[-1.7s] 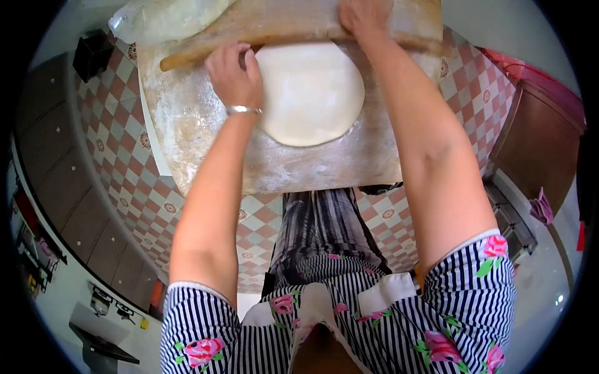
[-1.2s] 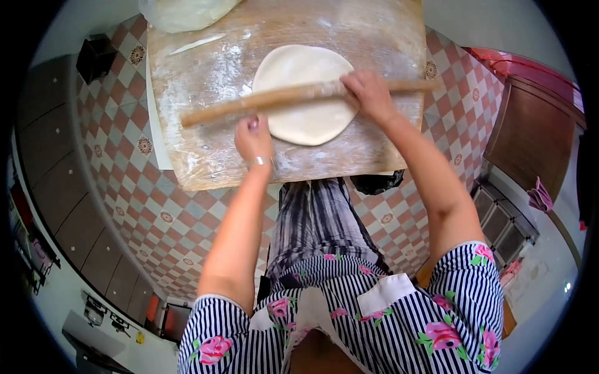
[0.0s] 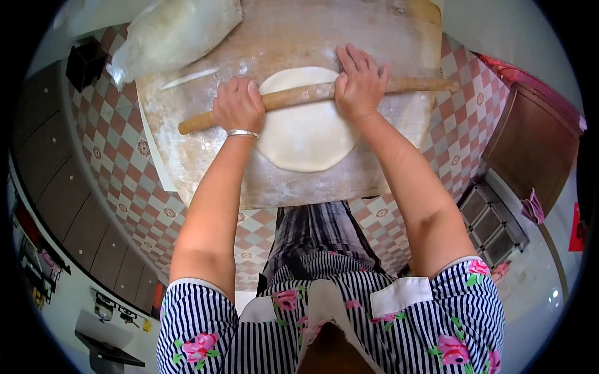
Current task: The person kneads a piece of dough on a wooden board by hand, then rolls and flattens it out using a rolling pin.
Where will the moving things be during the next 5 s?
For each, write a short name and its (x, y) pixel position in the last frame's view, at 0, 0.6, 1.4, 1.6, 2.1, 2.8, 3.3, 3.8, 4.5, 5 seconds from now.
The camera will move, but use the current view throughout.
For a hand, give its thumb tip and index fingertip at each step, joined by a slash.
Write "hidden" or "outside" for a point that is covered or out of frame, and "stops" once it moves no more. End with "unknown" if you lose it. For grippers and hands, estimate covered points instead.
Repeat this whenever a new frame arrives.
long wooden rolling pin: (314, 93) (301, 68) (321, 163) (317, 152) (312, 115) (288, 75) (286, 69) (279, 59) (314, 155) (294, 108)
left hand: (253, 80)/(252, 80) (243, 40)/(237, 46) (271, 185)/(262, 173) (258, 161)/(250, 142) (228, 104)/(219, 86) (187, 77)/(168, 65) (190, 76)/(192, 79) (241, 109)/(235, 108) (250, 176)/(238, 160) (213, 113)/(202, 96)
right hand: (343, 74)/(340, 49) (333, 29)/(342, 6) (350, 161)/(348, 150) (354, 142)/(364, 122) (347, 75)/(357, 46) (320, 25)/(319, 4) (299, 33)/(297, 11) (299, 16)/outside (352, 148)/(354, 131) (322, 59)/(324, 29)

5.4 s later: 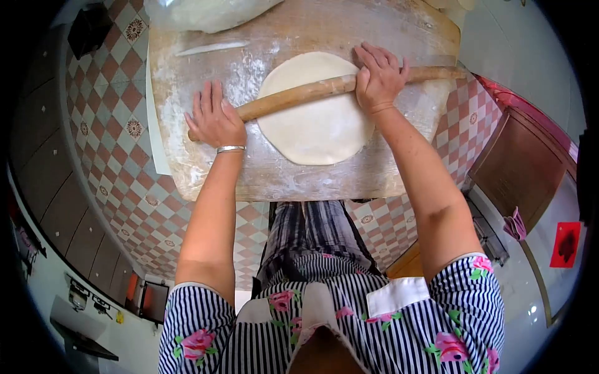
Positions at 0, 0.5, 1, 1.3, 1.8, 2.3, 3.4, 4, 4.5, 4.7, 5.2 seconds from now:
long wooden rolling pin: (324, 89) (312, 65) (314, 54) (305, 45) (315, 66) (335, 135) (316, 76) (306, 62) (301, 41) (305, 36) (336, 131)
round sheet of dough: (315, 109) (315, 109) (315, 109) (315, 109) (311, 88) (310, 106) stops
left hand: (225, 98)/(217, 78) (210, 65)/(197, 45) (229, 54)/(225, 53) (220, 34)/(214, 34) (268, 98)/(254, 102) (258, 151)/(253, 145) (225, 81)/(224, 88) (239, 59)/(236, 61) (231, 26)/(227, 32) (245, 72)/(236, 72) (285, 172)/(277, 168)
right hand: (364, 71)/(357, 51) (352, 40)/(352, 38) (333, 30)/(332, 31) (331, 12)/(332, 12) (343, 64)/(347, 48) (362, 128)/(368, 108) (346, 48)/(340, 34) (315, 46)/(311, 27) (308, 4)/outside outside (378, 139)/(379, 123)

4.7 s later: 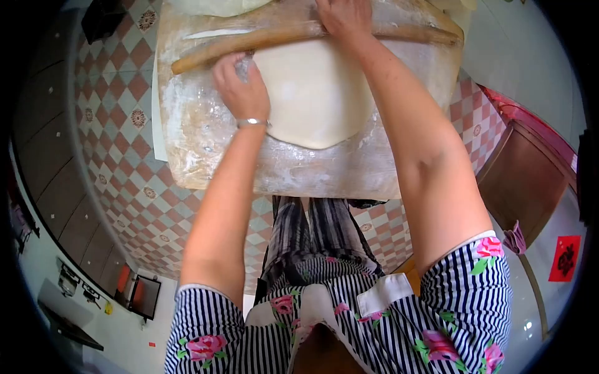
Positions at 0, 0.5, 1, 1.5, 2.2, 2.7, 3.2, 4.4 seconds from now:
long wooden rolling pin: (313, 30) (338, 126) (333, 107) (325, 96) (315, 72) (317, 49) (311, 29) (330, 88)
left hand: (252, 57)/(243, 58) (284, 162)/(276, 159) (248, 96)/(240, 79) (234, 103)/(224, 85) (226, 74)/(214, 58) (223, 43)/(220, 39) (221, 23)/(210, 17) (238, 75)/(227, 61)
right hand: outside (380, 136)/(381, 119) (371, 74)/(381, 48) (368, 86)/(369, 63) (357, 52)/(358, 32) (350, 24)/(349, 8) outside (367, 48)/(374, 23)

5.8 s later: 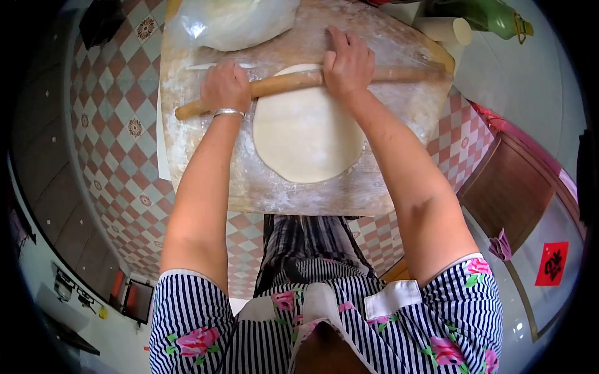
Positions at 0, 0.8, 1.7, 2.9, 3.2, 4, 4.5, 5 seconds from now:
long wooden rolling pin: (311, 79) (323, 126) (323, 132) (322, 86) (322, 72) (327, 146) (335, 141) (333, 127)
round sheet of dough: (310, 123) (315, 131) (312, 125) (312, 125) (312, 125) (320, 135) (322, 122) (322, 122)
left hand: (238, 66)/(233, 65) (282, 159)/(271, 166) (242, 128)/(233, 110) (243, 73)/(237, 84) (241, 46)/(234, 58) (285, 174)/(278, 177) (261, 129)/(256, 110) (252, 126)/(245, 109)
right hand: (332, 54)/(332, 32) (349, 129)/(345, 117) (368, 104)/(376, 83) (353, 66)/(353, 45) (352, 39)/(360, 21) (360, 153)/(359, 140) (372, 112)/(385, 89) (369, 122)/(374, 102)

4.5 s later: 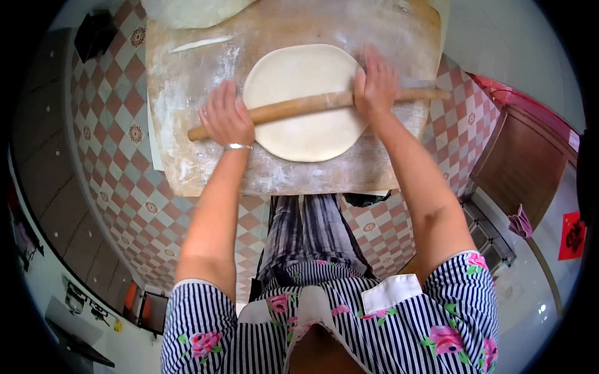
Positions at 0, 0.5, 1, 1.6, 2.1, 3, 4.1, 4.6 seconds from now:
long wooden rolling pin: (318, 103) (315, 89) (313, 63) (307, 38) (301, 26) (318, 88) (364, 38) (362, 40)
left hand: (239, 99)/(233, 81) (229, 98)/(222, 82) (220, 58)/(217, 59) (219, 39)/(215, 46) (238, 13)/(233, 25) outside (309, 77)/(294, 46) (307, 43)/(283, 21)
right hand: (356, 69)/(364, 44) (356, 83)/(356, 60) (354, 38)/(361, 15) (337, 13)/outside (317, 1)/outside (349, 90)/(343, 75) (386, 99)/(400, 94) (386, 99)/(401, 93)

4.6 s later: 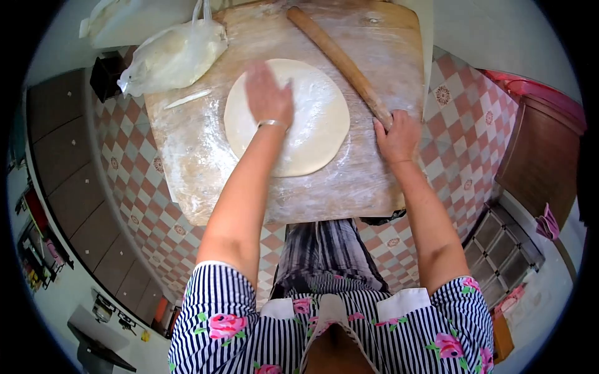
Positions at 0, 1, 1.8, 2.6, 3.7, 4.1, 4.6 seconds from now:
long wooden rolling pin: (344, 65) (341, 65) (283, 149) (279, 156) (285, 167) (283, 162) (284, 150)
round sheet of dough: (287, 117) (287, 117) (277, 121) (275, 124) (283, 125) (282, 124) (283, 118)
left hand: (288, 81)/(262, 63) (283, 154)/(266, 132) (273, 161)/(283, 162) (269, 159)/(263, 146) (277, 150)/(262, 128) (282, 154)/(274, 133) (285, 136)/(279, 112)
right hand: (377, 123)/(393, 114) (375, 121)/(390, 113) (306, 162)/(302, 125) (314, 167)/(304, 147) (285, 159)/(294, 130) (284, 153)/(294, 126) (289, 140)/(303, 112)

